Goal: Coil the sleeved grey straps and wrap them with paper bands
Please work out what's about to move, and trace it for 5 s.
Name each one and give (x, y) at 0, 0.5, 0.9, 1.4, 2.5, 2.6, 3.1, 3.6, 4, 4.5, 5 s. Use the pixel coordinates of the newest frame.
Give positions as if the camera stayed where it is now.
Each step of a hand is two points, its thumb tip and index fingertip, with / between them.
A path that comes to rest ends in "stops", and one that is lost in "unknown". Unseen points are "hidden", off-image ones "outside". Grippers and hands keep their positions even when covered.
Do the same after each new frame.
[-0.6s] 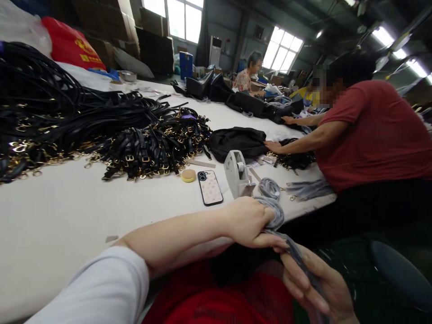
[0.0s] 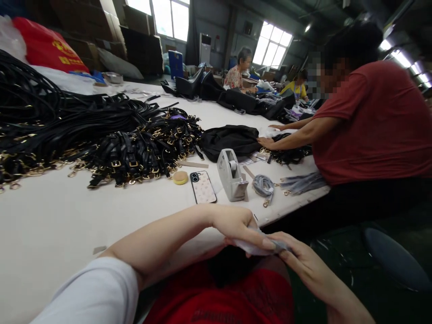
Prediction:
sleeved grey strap with gold clasps: (262, 244) (267, 219) (255, 259) (263, 231) (227, 232) (226, 231) (226, 226) (217, 226) (219, 230) (219, 237) (216, 215)
coiled sleeved grey strap: (263, 186) (263, 186) (263, 186) (263, 186) (258, 146) (252, 126) (226, 141) stops
brown and white paper band: (248, 172) (248, 172) (248, 172) (248, 172) (248, 172) (248, 172) (250, 179) (226, 207) (219, 234) (218, 234) (215, 229)
left hand: (276, 249)/(248, 256) (260, 190)/(278, 228) (275, 249)/(275, 233) (270, 205)/(267, 203) (228, 226)/(230, 223) (228, 227)/(230, 224) (227, 219)/(230, 218) (219, 202)/(223, 208) (222, 210)/(226, 213) (225, 215)/(229, 218) (216, 200)/(221, 201)
right hand: (278, 248)/(265, 243) (267, 227)/(254, 230) (259, 258)/(262, 260) (283, 239)/(270, 224) (257, 157)/(260, 154) (253, 140)/(257, 136) (249, 180)/(253, 181) (243, 217)/(244, 223) (234, 237)/(239, 248) (222, 238)/(227, 248) (226, 232)/(221, 221)

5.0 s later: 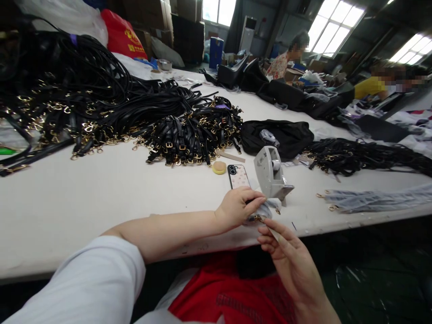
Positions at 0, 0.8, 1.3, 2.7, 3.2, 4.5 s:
sleeved grey strap with gold clasps: (261, 213) (266, 214) (268, 215) (271, 225) (270, 225) (266, 224)
left hand: (264, 199)/(266, 200) (268, 205)/(269, 205) (270, 212)/(270, 209) (277, 245)/(274, 223) (275, 242)/(273, 222) (275, 245)/(270, 218)
right hand: (277, 235)/(268, 221) (278, 238)/(263, 228) (278, 235)/(262, 231) (272, 233)/(258, 239) (275, 233)/(260, 237) (278, 233)/(263, 236)

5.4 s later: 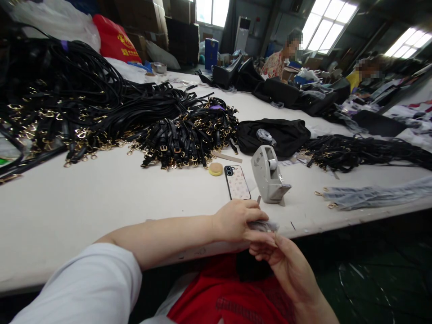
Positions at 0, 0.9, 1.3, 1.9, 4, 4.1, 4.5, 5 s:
sleeved grey strap with gold clasps: (263, 226) (263, 225) (260, 224) (260, 222) (258, 207) (262, 219) (271, 245) (256, 252)
brown and white paper band: (269, 231) (267, 232) (266, 244) (272, 237) hidden (282, 183) (278, 200) (272, 223)
left hand: (273, 247)/(268, 222) (270, 235)/(267, 223) (272, 233)/(266, 223) (274, 242)/(267, 222) (257, 216)/(262, 204) (264, 229)/(270, 215) (275, 258)/(286, 242) (273, 223)/(262, 235)
right hand: (275, 235)/(259, 239) (273, 233)/(258, 237) (272, 250)/(259, 234) (278, 236)/(262, 235) unknown

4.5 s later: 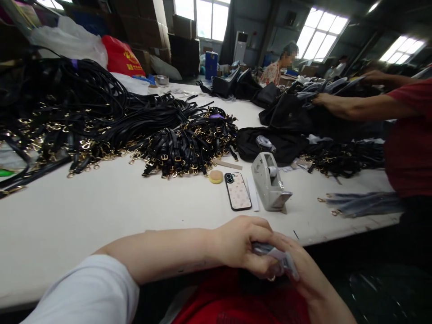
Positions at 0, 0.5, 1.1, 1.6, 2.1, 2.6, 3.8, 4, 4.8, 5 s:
sleeved grey strap with gold clasps: (273, 257) (258, 264) (251, 265) (251, 266) (252, 240) (251, 236) (265, 233) (270, 245) (266, 259) (266, 263)
brown and white paper band: (279, 208) (273, 233) (270, 237) (270, 243) (260, 226) (258, 225) (269, 231) (271, 239) (280, 276) (282, 288)
left hand: (277, 271)/(289, 253) (275, 233)/(264, 246) (264, 225)/(261, 237) (265, 250)/(265, 250) (267, 216)/(269, 217) (264, 219)/(265, 216) (266, 243)/(277, 229) (277, 274)/(290, 267) (281, 311)/(293, 305) (283, 316)/(285, 305)
right hand: (271, 235)/(262, 238) (274, 229)/(281, 220) (264, 242)/(264, 243) (269, 242)/(263, 240) (279, 226)/(270, 216) (284, 185)/(282, 190) (293, 222)/(293, 226) (285, 223)/(284, 228) (276, 254)/(268, 249) (276, 274)/(274, 270)

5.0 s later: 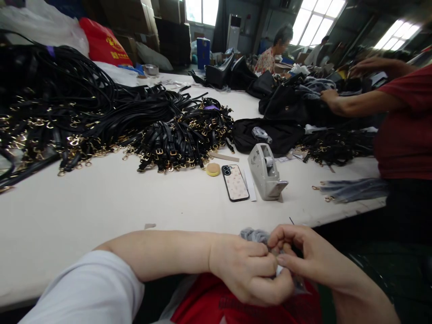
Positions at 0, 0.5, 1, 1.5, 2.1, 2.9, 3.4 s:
sleeved grey strap with gold clasps: (263, 248) (273, 240) (265, 229) (252, 197) (254, 201) (252, 202) (261, 207)
brown and white paper band: (279, 269) (271, 231) (270, 238) (264, 209) (264, 213) (264, 213) (268, 213)
left hand: (280, 293)/(281, 284) (274, 254)/(281, 249) (275, 251)/(267, 235) (269, 224)/(261, 217) (266, 229)/(264, 224) (260, 221)/(267, 214) (264, 217)/(269, 207)
right hand: (273, 257)/(271, 254) (277, 230)/(276, 230) (274, 231)/(273, 234) (291, 223)/(284, 225) (269, 221)/(274, 239) (264, 218)/(262, 228) (267, 218)/(266, 237)

